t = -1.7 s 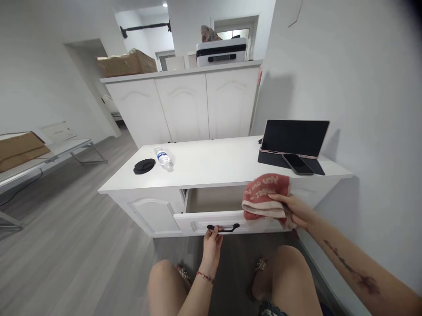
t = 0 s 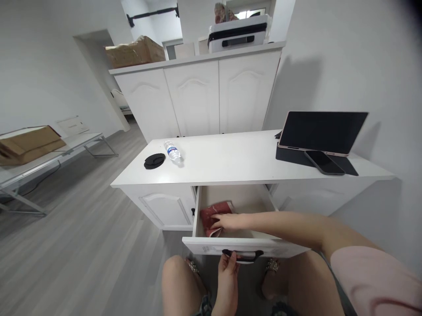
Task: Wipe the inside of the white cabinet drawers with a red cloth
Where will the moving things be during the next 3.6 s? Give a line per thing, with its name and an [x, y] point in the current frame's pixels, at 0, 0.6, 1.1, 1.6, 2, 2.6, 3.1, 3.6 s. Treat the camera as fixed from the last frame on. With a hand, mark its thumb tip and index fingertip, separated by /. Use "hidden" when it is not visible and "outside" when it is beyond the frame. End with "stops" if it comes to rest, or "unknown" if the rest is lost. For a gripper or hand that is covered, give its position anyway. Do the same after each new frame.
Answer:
red patterned cloth: [219, 206] [214, 197] [223, 193] [239, 193] [234, 200] [223, 213] [213, 225] [230, 203]

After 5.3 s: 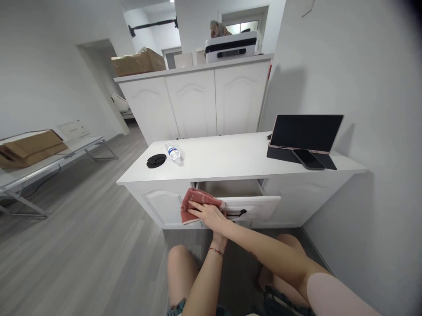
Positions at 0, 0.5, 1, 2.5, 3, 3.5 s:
red patterned cloth: [196, 205] [213, 207] [246, 207] [208, 215] [228, 210] [247, 206]
right hand: [208, 210]/[199, 205] [216, 211]/[208, 203] [250, 214]/[238, 208] unknown

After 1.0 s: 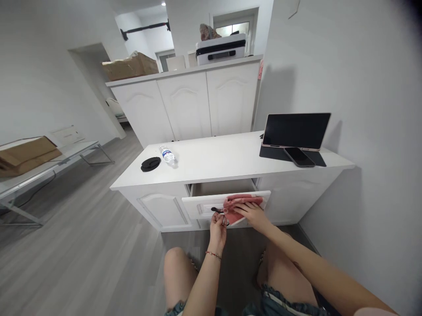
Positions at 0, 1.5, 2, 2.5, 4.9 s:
red patterned cloth: [240, 207] [203, 217] [222, 211] [241, 205] [240, 258]
left hand: [224, 216]/[219, 214] [200, 224]/[197, 224] [203, 225]/[200, 226] [216, 213]/[214, 213] [222, 209]/[220, 210]

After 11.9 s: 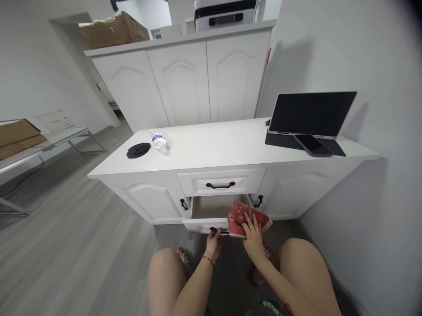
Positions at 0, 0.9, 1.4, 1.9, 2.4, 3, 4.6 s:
red patterned cloth: [247, 219] [201, 224] [214, 226] [241, 227] [247, 229] [236, 234] [236, 230]
right hand: [247, 234]/[238, 223] [201, 238]/[194, 237] [217, 239]/[209, 238] [242, 234]/[234, 226] [246, 236]/[244, 225] [226, 231]/[229, 231] [246, 229]/[245, 224]

